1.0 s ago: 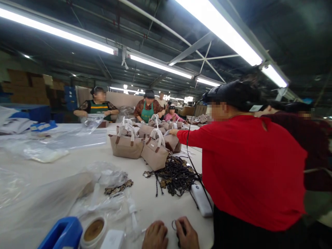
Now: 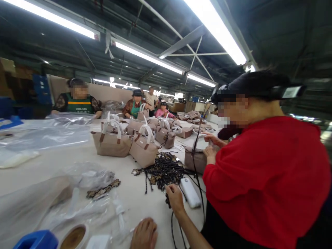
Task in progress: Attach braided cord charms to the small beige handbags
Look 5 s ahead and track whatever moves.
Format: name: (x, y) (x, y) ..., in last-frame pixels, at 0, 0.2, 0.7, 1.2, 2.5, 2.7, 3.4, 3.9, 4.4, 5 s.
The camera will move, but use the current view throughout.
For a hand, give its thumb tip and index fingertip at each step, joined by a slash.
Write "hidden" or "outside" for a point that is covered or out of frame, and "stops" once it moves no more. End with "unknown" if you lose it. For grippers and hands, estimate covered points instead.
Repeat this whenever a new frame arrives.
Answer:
black braided cord charm with flower pendant: (169, 201) (167, 211) (168, 211) (167, 209) outside outside outside outside outside outside
small beige handbag with wrapped handles: (144, 151) (144, 151) (144, 151) (147, 153) (151, 220) (149, 224) (145, 226) (148, 226) (150, 226) (149, 229)
left hand: (154, 231)/(156, 228) (156, 231)/(156, 228) (157, 206)/(160, 202) (149, 143)/(149, 143) (174, 207)/(171, 192) (175, 217)/(170, 204) (176, 237)/outside (177, 239)/(176, 248) (176, 238)/(180, 248) (176, 237)/outside
right hand: (167, 186)/(167, 192) (166, 195)/(165, 200) (167, 194)/(167, 199) (167, 194)/(166, 200) (207, 221)/(206, 220) (192, 224)/(193, 220) (182, 234)/(185, 233) (185, 242)/(186, 241) (180, 243)/outside (181, 240)/outside

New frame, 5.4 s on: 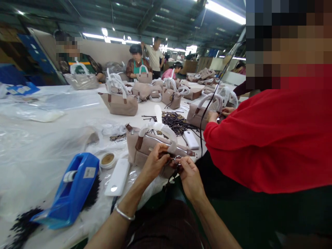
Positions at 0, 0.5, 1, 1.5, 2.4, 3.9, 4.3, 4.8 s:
black braided cord charm with flower pendant: (174, 170) (176, 174) (179, 157) (179, 158) (173, 163) (197, 181) (190, 177) hidden
left hand: (171, 154)/(170, 149) (172, 152)/(171, 155) (171, 148)/(169, 152) (171, 146)/(166, 149) (167, 151)/(169, 153) (169, 154)/(169, 157) stops
right hand: (181, 158)/(180, 163) (185, 161)/(183, 166) (178, 152)/(178, 153) (176, 157)/(179, 151) (176, 148)/(173, 149) (172, 153)/(173, 155) (168, 152)/(173, 155) (167, 152)/(172, 155)

